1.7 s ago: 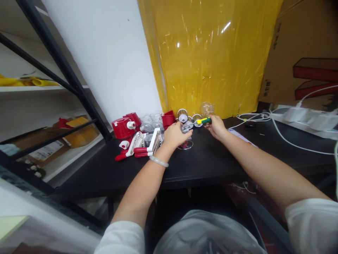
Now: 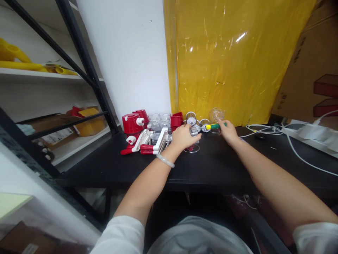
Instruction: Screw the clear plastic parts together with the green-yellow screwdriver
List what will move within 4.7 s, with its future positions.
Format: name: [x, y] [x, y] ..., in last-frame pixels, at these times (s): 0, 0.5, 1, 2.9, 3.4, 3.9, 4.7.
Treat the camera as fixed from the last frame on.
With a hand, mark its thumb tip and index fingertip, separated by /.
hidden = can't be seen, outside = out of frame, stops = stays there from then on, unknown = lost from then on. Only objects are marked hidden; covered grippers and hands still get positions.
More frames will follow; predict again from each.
clear plastic grinder housing: [193, 138] [193, 139] [193, 138] [193, 140] [183, 134] [191, 137] [190, 138]
left hand: [200, 135]/[191, 130] [200, 135]/[191, 129] [200, 135]/[191, 129] [202, 137]/[200, 136] [200, 149]/[200, 146] [187, 121]/[186, 123] [188, 124]/[184, 125]

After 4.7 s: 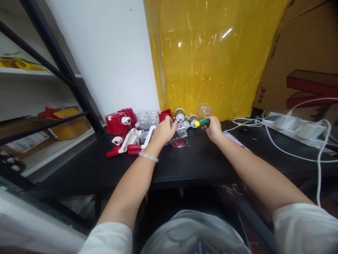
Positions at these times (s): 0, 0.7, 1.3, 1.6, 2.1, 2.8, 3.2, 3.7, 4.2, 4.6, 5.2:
left hand: [176, 122]/[172, 123] [174, 122]/[171, 124] [174, 123]/[171, 126] [174, 122]/[171, 130] stops

